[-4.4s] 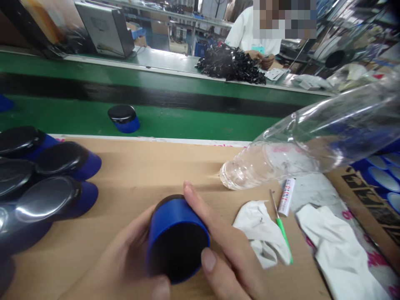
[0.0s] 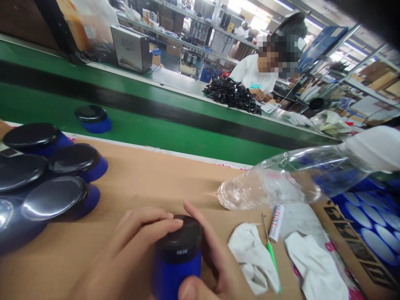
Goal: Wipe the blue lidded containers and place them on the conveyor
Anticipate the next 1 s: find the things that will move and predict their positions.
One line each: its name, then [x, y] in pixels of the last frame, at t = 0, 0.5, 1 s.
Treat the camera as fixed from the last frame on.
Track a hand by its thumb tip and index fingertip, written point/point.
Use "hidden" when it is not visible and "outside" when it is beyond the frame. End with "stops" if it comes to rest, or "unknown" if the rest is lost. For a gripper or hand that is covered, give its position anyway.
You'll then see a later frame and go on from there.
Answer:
blue container with black lid: [178, 257] [193, 262] [191, 267]
right hand: [176, 299]/[187, 206] [212, 299]/[195, 212] [199, 242]/[175, 208]

